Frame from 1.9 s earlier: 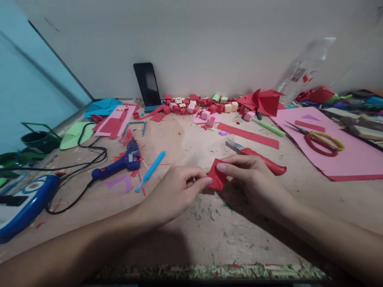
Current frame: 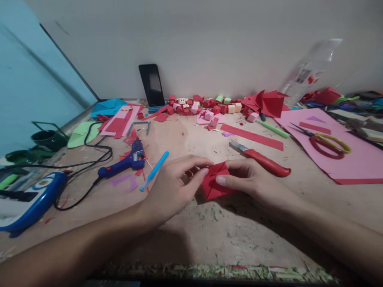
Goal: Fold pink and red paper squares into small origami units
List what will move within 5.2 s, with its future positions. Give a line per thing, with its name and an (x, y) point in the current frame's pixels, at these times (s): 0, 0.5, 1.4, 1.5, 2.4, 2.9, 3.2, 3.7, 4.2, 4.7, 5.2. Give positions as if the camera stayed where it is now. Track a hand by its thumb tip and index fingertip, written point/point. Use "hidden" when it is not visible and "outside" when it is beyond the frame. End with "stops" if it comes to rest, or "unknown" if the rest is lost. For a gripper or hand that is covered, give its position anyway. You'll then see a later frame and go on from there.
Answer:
small folded red paper square: (214, 181) (224, 169) (218, 165) (216, 162) (215, 167) (214, 167) (213, 164) (210, 164) (211, 164) (210, 165) (213, 165)
left hand: (207, 170)/(215, 168) (206, 179)/(218, 177) (210, 167)/(211, 172) (209, 166)/(209, 169) (208, 166)/(209, 176) (206, 167)/(208, 174) (207, 165)/(206, 174) (209, 166)/(209, 177) (208, 166)/(209, 180) (209, 166)/(210, 176) (208, 167)/(209, 181)
right hand: (211, 182)/(209, 183) (218, 162)/(218, 169) (216, 164)/(213, 168) (218, 161)/(212, 164) (212, 171)/(208, 171) (212, 175)/(210, 174) (216, 171)/(216, 168) (216, 166)/(222, 163) (214, 170)/(222, 172) (214, 168)/(215, 165) (213, 170)/(217, 175)

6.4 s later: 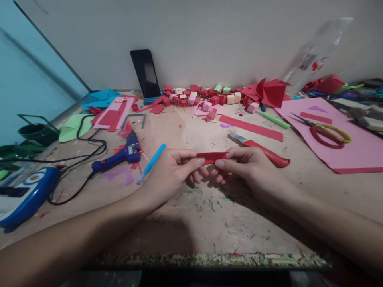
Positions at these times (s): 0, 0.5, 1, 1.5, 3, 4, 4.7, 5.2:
left hand: (206, 162)/(208, 176) (210, 163)/(209, 176) (211, 164)/(208, 179) (209, 160)/(203, 162) (210, 162)/(207, 178) (213, 168)/(212, 181) (210, 165)/(204, 171) (204, 160)/(199, 159)
right hand: (211, 162)/(217, 170) (213, 161)/(221, 169) (211, 162)/(215, 172) (213, 157)/(215, 165) (210, 162)/(213, 172) (206, 174)/(210, 183) (210, 173)/(216, 182) (210, 166)/(212, 172)

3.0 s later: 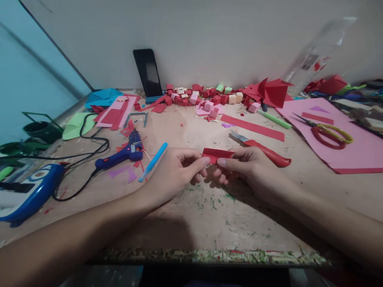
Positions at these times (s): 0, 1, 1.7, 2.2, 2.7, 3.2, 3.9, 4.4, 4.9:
small folded red paper square: (217, 155) (215, 162) (214, 163) (214, 159) (216, 161) (216, 177) (221, 164) (222, 160) (217, 157)
left hand: (212, 161)/(208, 176) (215, 167)/(214, 180) (212, 163)/(206, 169) (206, 159)/(201, 157) (218, 169)/(215, 149) (212, 166)/(212, 157) (208, 167)/(215, 168) (214, 173)/(220, 171) (210, 161)/(211, 167)
right hand: (212, 160)/(215, 170) (208, 172)/(212, 182) (212, 172)/(218, 180) (212, 164)/(214, 171) (215, 159)/(222, 169) (210, 173)/(216, 181) (216, 157)/(215, 165) (215, 158)/(212, 164) (211, 158)/(209, 166)

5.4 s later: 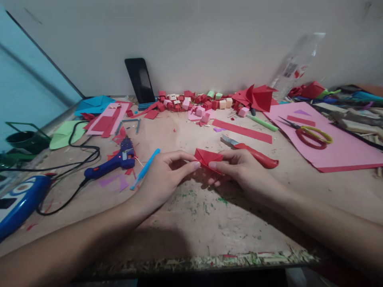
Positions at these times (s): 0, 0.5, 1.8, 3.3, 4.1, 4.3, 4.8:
small folded red paper square: (208, 160) (205, 158) (200, 153) (204, 165) (209, 172) (210, 171) (205, 175)
left hand: (201, 164)/(201, 167) (199, 163)/(196, 165) (197, 157)/(195, 171) (202, 168)/(203, 174) (203, 164)/(198, 165) (211, 175)/(196, 166) (198, 164)/(200, 159)
right hand: (202, 164)/(201, 170) (203, 167)/(200, 166) (205, 163)/(214, 161) (202, 176)/(198, 174) (208, 161)/(206, 169) (210, 161)/(207, 169) (206, 171)/(204, 173)

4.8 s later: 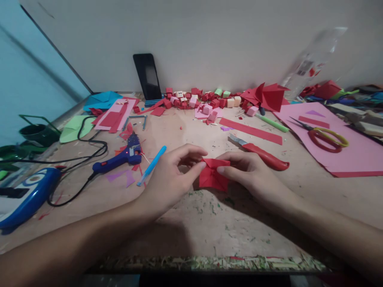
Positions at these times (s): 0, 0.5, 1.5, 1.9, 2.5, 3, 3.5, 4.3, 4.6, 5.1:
small folded red paper square: (214, 175) (222, 170) (226, 169) (226, 167) (227, 170) (223, 165) (217, 157) (213, 148) (213, 151) (214, 153)
left hand: (207, 163)/(209, 158) (211, 172)/(216, 169) (212, 175)/(221, 174) (214, 175)/(216, 178) (214, 176)/(217, 180) (216, 175)/(216, 178) (210, 163)/(209, 168) (206, 156)/(203, 160) (209, 159)/(202, 161) (211, 158)/(208, 159)
right hand: (215, 170)/(212, 172) (213, 164)/(216, 174) (213, 167)/(224, 179) (214, 162)/(222, 176) (213, 170)/(227, 182) (213, 168)/(221, 173) (219, 157)/(223, 154) (218, 159)/(227, 162) (216, 159)/(223, 162) (221, 155)/(231, 149)

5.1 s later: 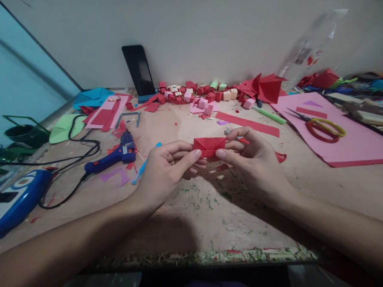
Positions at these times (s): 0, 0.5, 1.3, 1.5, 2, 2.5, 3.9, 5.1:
small folded red paper square: (209, 147) (210, 152) (211, 152) (213, 146) (214, 158) (212, 164) (216, 173) (215, 171)
left hand: (205, 153)/(203, 154) (205, 155)/(206, 159) (203, 156)/(205, 163) (207, 160)/(207, 158) (204, 163)/(209, 163) (205, 167)/(213, 170) (200, 177)/(208, 185) (205, 167)/(210, 173)
right hand: (214, 150)/(226, 143) (207, 154)/(214, 165) (205, 157)/(208, 165) (208, 156)/(208, 158) (208, 166)/(204, 167) (210, 164)/(208, 170) (210, 176)/(207, 184) (210, 166)/(211, 172)

